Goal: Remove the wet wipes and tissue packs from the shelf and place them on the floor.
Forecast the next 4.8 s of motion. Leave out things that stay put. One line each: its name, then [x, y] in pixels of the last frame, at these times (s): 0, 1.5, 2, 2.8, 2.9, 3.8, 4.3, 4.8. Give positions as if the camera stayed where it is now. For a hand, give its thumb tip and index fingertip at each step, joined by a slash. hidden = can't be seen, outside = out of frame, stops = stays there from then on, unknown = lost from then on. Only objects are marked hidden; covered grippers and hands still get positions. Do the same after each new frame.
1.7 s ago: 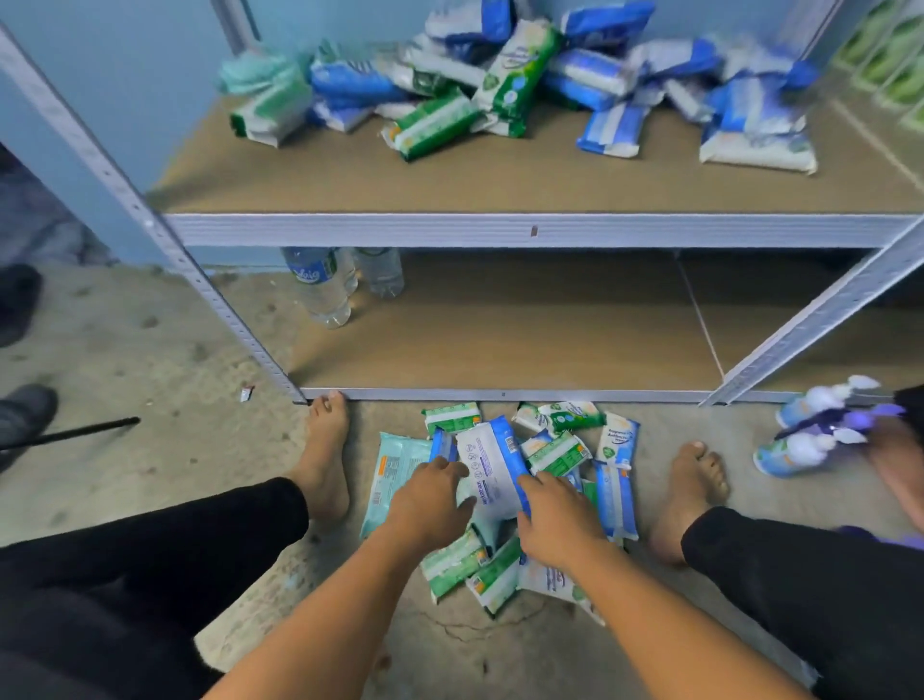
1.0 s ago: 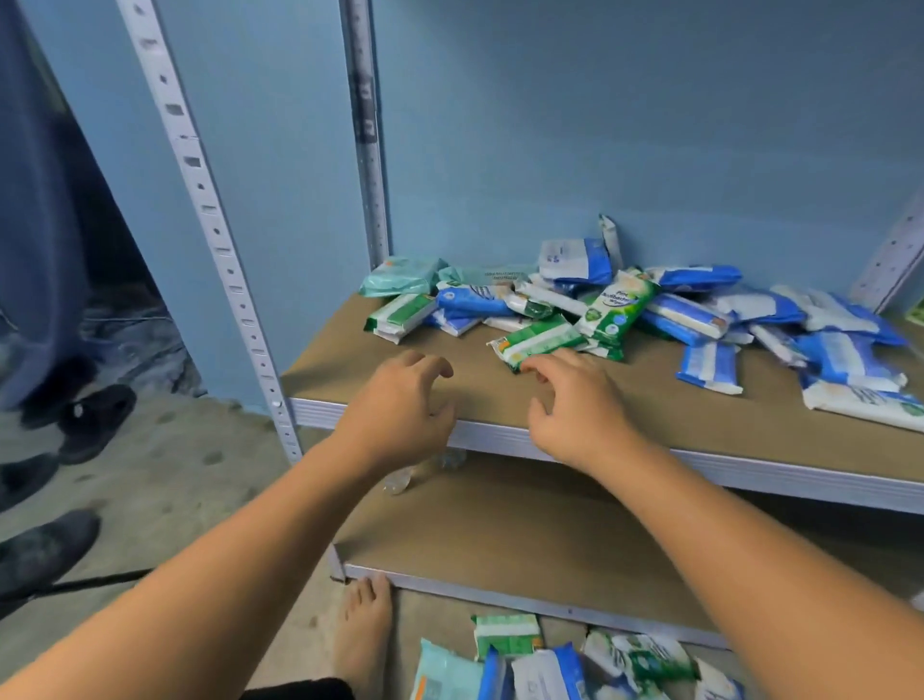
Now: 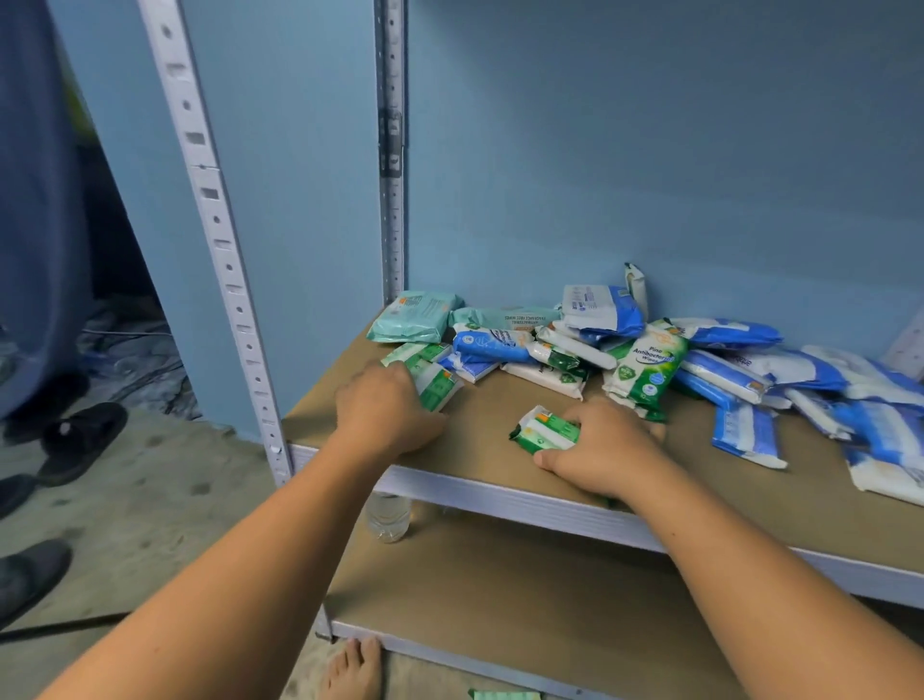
green and white wipes pack: [423, 372] outside outside hidden hidden hidden hidden outside
green and white wipes pack: [550, 432] outside outside hidden hidden hidden hidden outside
green pine antibacterial wipes pack: [648, 365] [648, 365] [648, 365] [648, 365] [648, 365] [658, 377] [715, 439] outside
small blue wipes pack: [748, 432] [748, 432] [748, 432] [748, 432] [748, 432] [771, 452] [853, 487] outside
left hand: [438, 410]/[401, 383] outside outside [621, 496]/[612, 452] [623, 462]/[613, 422] [664, 415]/[629, 374] [715, 483]/[670, 433] outside
right hand: [528, 455]/[555, 431] outside outside [739, 495]/[728, 478] [753, 466]/[742, 448] [753, 462]/[796, 462] [819, 493]/[885, 526] outside

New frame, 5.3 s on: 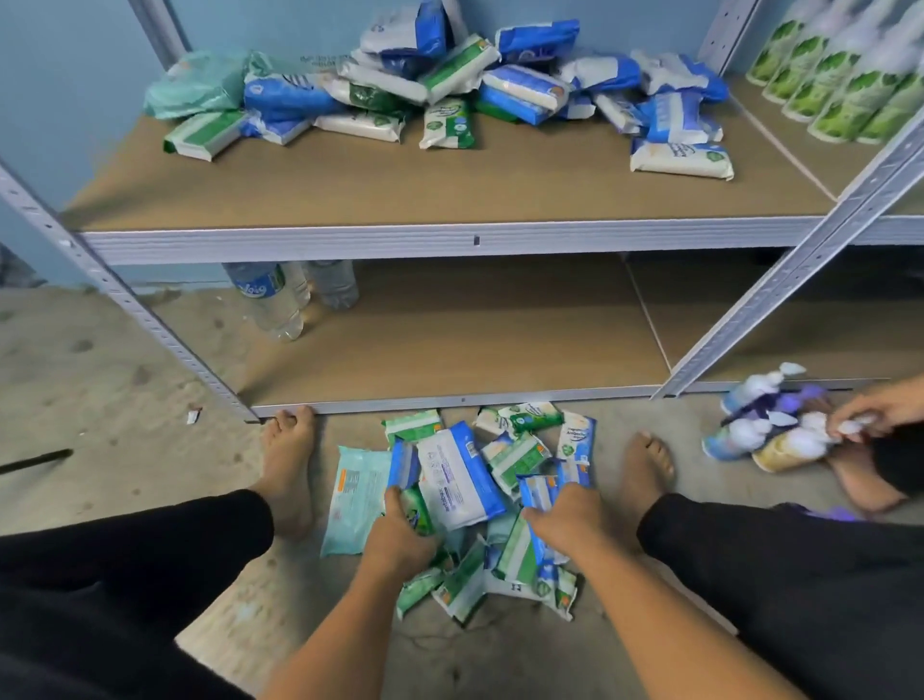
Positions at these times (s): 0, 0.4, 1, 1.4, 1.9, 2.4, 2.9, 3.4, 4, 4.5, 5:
green pine antibacterial wipes pack: [448, 124] [448, 124] [448, 124] [448, 124] [448, 124] [452, 95] [468, 129] [543, 213] [490, 516] [491, 548] [484, 560]
white and blue antibacterial wipes pack: [681, 159] [681, 159] [681, 159] [681, 159] [681, 159] [636, 157] [590, 170] [614, 225] [583, 485] [581, 499] [571, 505]
left hand: [440, 538]/[394, 485] [425, 530]/[410, 492] [445, 474]/[421, 438] [528, 312]/[515, 256] [583, 169]/[582, 121] [515, 137]/[465, 90] [472, 158]/[448, 135] [528, 263]/[534, 180] [496, 549]/[488, 482] [483, 556]/[485, 512] [484, 520]/[473, 513]
right hand: [524, 506]/[556, 513] [516, 509]/[545, 521] [522, 457]/[533, 452] [619, 301]/[621, 289] [678, 170]/[681, 147] [633, 169]/[649, 150] [573, 192]/[598, 189] [603, 243]/[618, 234] [574, 502]/[587, 496] [572, 516]/[589, 512] [561, 516]/[585, 511]

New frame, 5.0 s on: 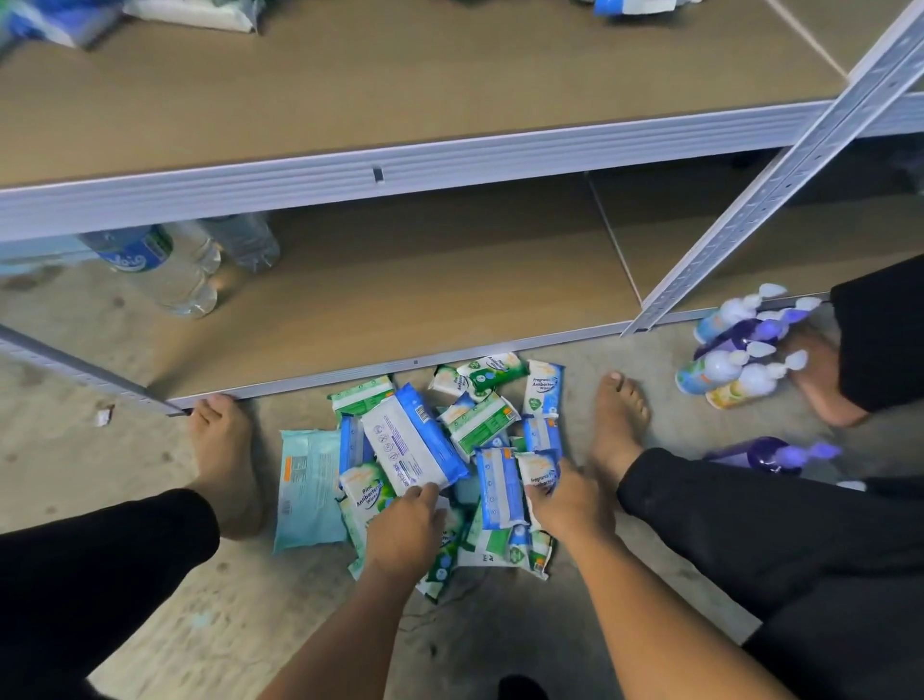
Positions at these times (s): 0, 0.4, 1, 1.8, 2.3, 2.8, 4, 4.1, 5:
white and blue antibacterial wipes pack: [537, 475] [557, 508] [557, 508] [557, 508] [557, 508] [557, 508] [557, 508] [557, 508] hidden
small blue wipes pack: outside outside outside outside [491, 45] [482, 129] [434, 370] [434, 371] hidden
small blue wipes pack: outside outside outside outside [601, 41] [615, 86] [548, 379] [544, 370] hidden
left hand: [444, 500]/[433, 492] [454, 439]/[447, 422] [489, 51]/[511, 17] outside [488, 49]/[470, 21] [472, 167]/[488, 49] [444, 405]/[450, 387] [448, 403]/[452, 385] [428, 325]/[430, 290]
right hand: [528, 484]/[554, 473] [527, 428]/[548, 414] [652, 29]/[652, 45] [604, 1]/outside [598, 32]/[626, 5] [591, 77]/[645, 101] [526, 373]/[569, 382] [522, 369]/[560, 380] [478, 295]/[483, 275]

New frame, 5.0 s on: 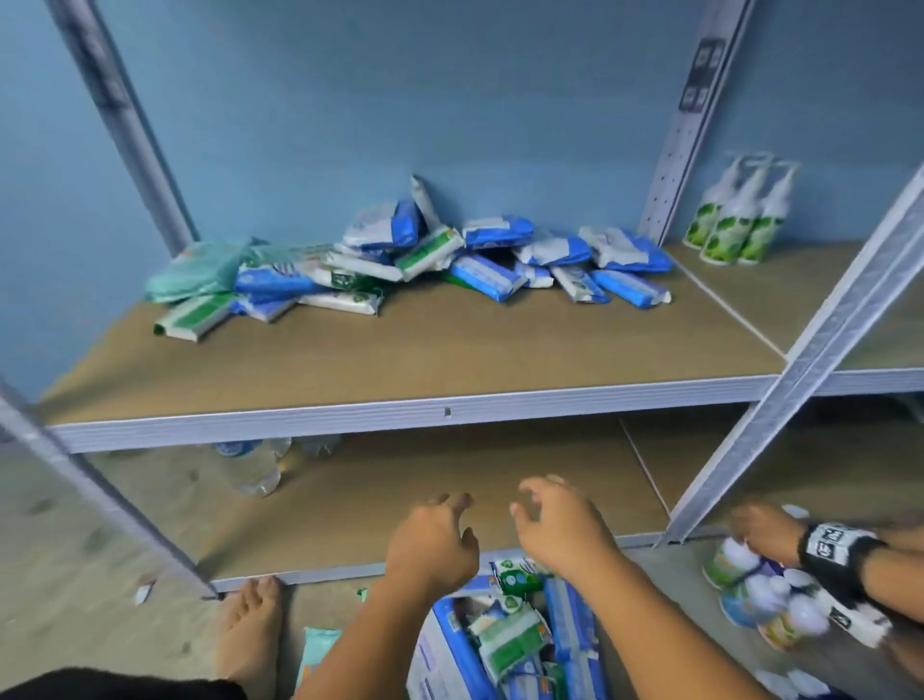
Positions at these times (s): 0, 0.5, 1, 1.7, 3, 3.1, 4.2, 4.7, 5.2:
green and white wipes pack: [195, 315] [195, 315] [200, 309] [186, 338] [293, 295] [294, 307] [343, 503] outside [314, 663]
white and green antibacterial wipes pack: [342, 302] [342, 302] [342, 302] [335, 332] [364, 304] [370, 313] [451, 482] outside [466, 661]
left hand: [470, 528]/[472, 494] [242, 366]/[257, 348] [199, 336]/[188, 307] [175, 355]/[149, 336] [306, 325]/[268, 310] [308, 336]/[267, 321] [349, 542]/[322, 500] outside [334, 694]/[295, 679]
right hand: [514, 503]/[518, 484] [390, 355]/[386, 337] [329, 314]/[351, 291] [337, 344]/[356, 319] [363, 324]/[394, 310] [380, 333]/[409, 318] [446, 509]/[473, 498] outside [453, 691]/[491, 627]

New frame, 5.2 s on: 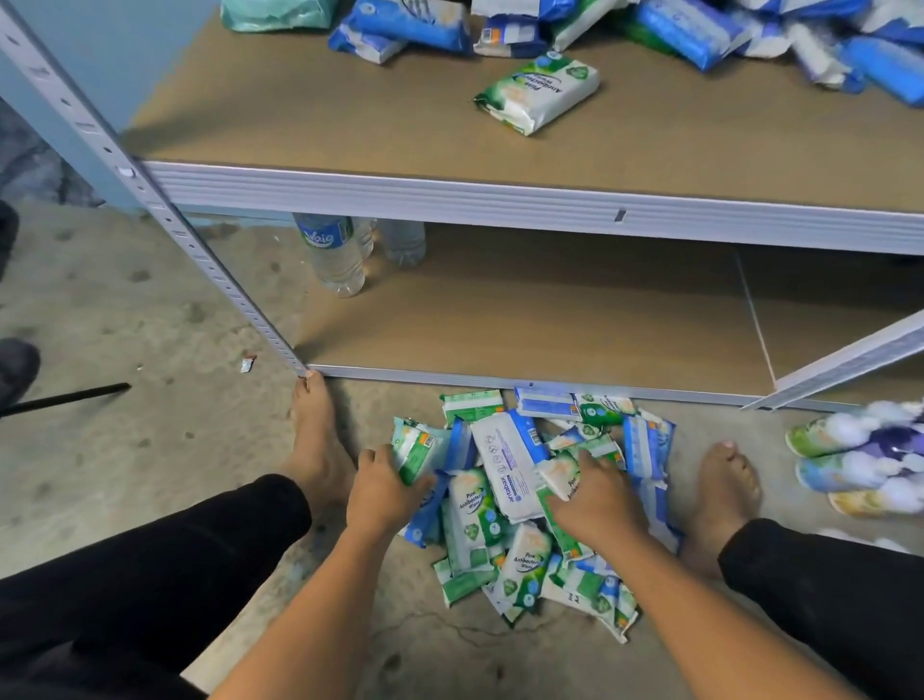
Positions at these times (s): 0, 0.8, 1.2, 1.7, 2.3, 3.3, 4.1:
white and green antibacterial wipes pack: [563, 475] [508, 462] stops
green pine antibacterial wipes pack: [539, 91] [539, 91] [539, 91] [539, 91] [557, 81] [463, 20] [448, 30]
blue antibacterial wipes pack: [411, 20] [411, 20] [411, 20] [411, 20] [411, 20] outside hidden
small blue wipes pack: [690, 27] [690, 27] [690, 27] [690, 27] [679, 25] outside [608, 11]
left hand: [433, 475]/[397, 457] [426, 463]/[421, 434] [453, 318]/[455, 290] [549, 85]/[539, 50] [581, 89]/[520, 49] [476, 43]/[426, 29] [456, 58]/[388, 49]
right hand: [546, 495]/[583, 451] [522, 482]/[541, 443] [574, 334]/[571, 303] [683, 95]/[687, 74] [665, 70]/[698, 42] [625, 42]/outside [604, 65]/outside

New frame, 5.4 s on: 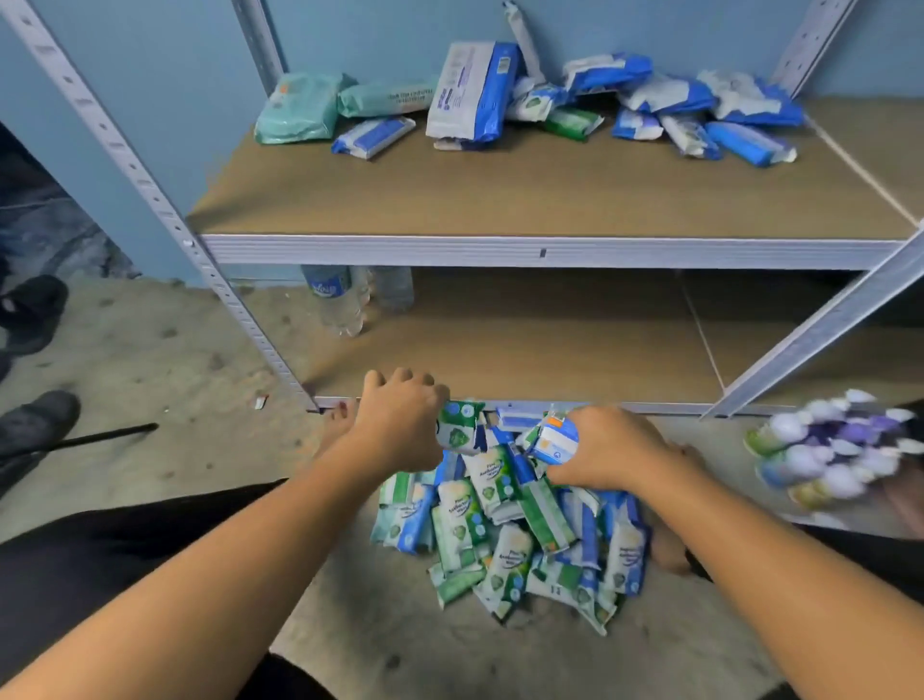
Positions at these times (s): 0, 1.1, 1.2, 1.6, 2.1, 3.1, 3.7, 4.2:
green pine antibacterial wipes pack: [458, 426] [452, 509] [449, 504] [458, 500] [444, 533] hidden hidden hidden
small blue wipes pack: [556, 440] [560, 518] [571, 503] [578, 510] [587, 536] hidden hidden hidden
teal wipes pack: [387, 98] [387, 98] [387, 98] [387, 98] [387, 98] [403, 93] [404, 87] [375, 58]
large white and blue wipes pack: [472, 91] [472, 91] [472, 91] [472, 91] [472, 91] [472, 95] [491, 112] [528, 112]
left hand: [448, 443]/[442, 404] [467, 533]/[434, 495] [455, 524]/[425, 483] [462, 515]/[446, 480] [462, 353]/[453, 327] [407, 95]/[390, 75] [429, 96]/[381, 61] [412, 70]/[338, 18]
right hand: [550, 471]/[579, 449] [540, 524]/[584, 493] [554, 517]/[592, 483] [556, 528]/[580, 496] [534, 358]/[546, 327] [432, 129]/[451, 103] [460, 129]/[516, 69] [505, 129]/[551, 74]

